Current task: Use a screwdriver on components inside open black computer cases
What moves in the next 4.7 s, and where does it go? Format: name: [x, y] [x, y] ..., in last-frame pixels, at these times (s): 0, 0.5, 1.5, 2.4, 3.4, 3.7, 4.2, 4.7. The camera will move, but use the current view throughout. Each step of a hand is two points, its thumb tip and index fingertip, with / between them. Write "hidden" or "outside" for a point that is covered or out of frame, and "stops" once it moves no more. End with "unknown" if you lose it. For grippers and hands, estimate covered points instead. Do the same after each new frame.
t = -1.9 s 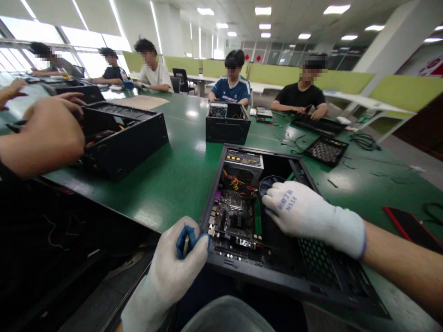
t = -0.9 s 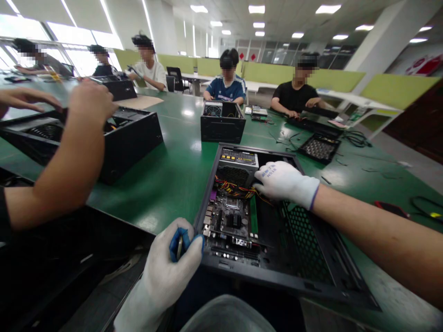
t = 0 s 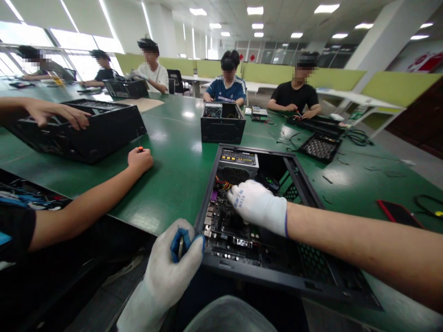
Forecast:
yellow, red and black power cable bundle: [224, 186] [227, 182] [256, 186] [259, 177] stops
left hand: [197, 234]/[187, 251] [198, 234]/[188, 251] [197, 236]/[187, 253] [197, 235]/[186, 252] [250, 205]/[249, 197] [234, 206]/[237, 196] [236, 202]/[239, 196] unknown
right hand: [238, 207]/[233, 200] [240, 205]/[233, 197] [266, 187]/[267, 181] [271, 167]/[266, 160] [316, 183]/[310, 180] [310, 186]/[305, 183] [304, 187]/[298, 184] [299, 191]/[295, 187]

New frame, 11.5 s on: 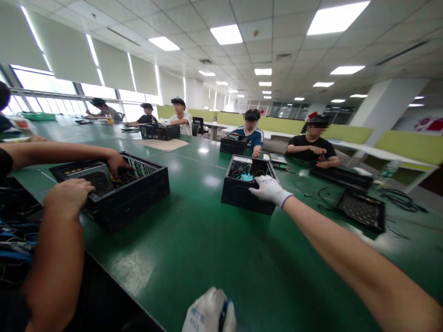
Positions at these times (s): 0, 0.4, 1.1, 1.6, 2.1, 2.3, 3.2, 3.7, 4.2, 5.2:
black computer case with green motherboard: [249, 184] [269, 229] outside outside outside stops
CPU cooler with light blue fan: [246, 178] [246, 178] [246, 178] [246, 178] [281, 291] [287, 293] [323, 269] stops
left hand: [232, 299]/[227, 281] [227, 303]/[225, 310] outside outside outside outside outside outside outside [290, 320]/[285, 293]
right hand: [250, 189]/[255, 183] [278, 258]/[285, 248] outside outside [311, 324]/outside [314, 330]/outside [336, 299]/[341, 295] [322, 276]/[328, 270] [406, 269]/[388, 264] [376, 283]/[367, 285]

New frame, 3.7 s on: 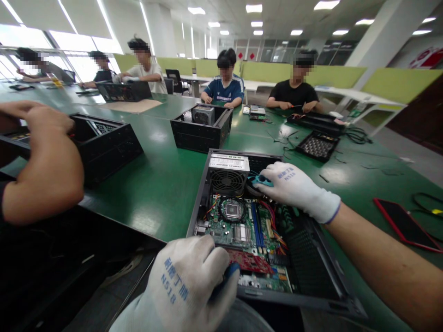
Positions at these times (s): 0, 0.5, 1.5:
left hand: [230, 265]/[221, 276] [239, 234]/[240, 228] [235, 216]/[237, 204]
right hand: [255, 185]/[263, 182] [312, 170]/[306, 172] [296, 186]/[293, 189]

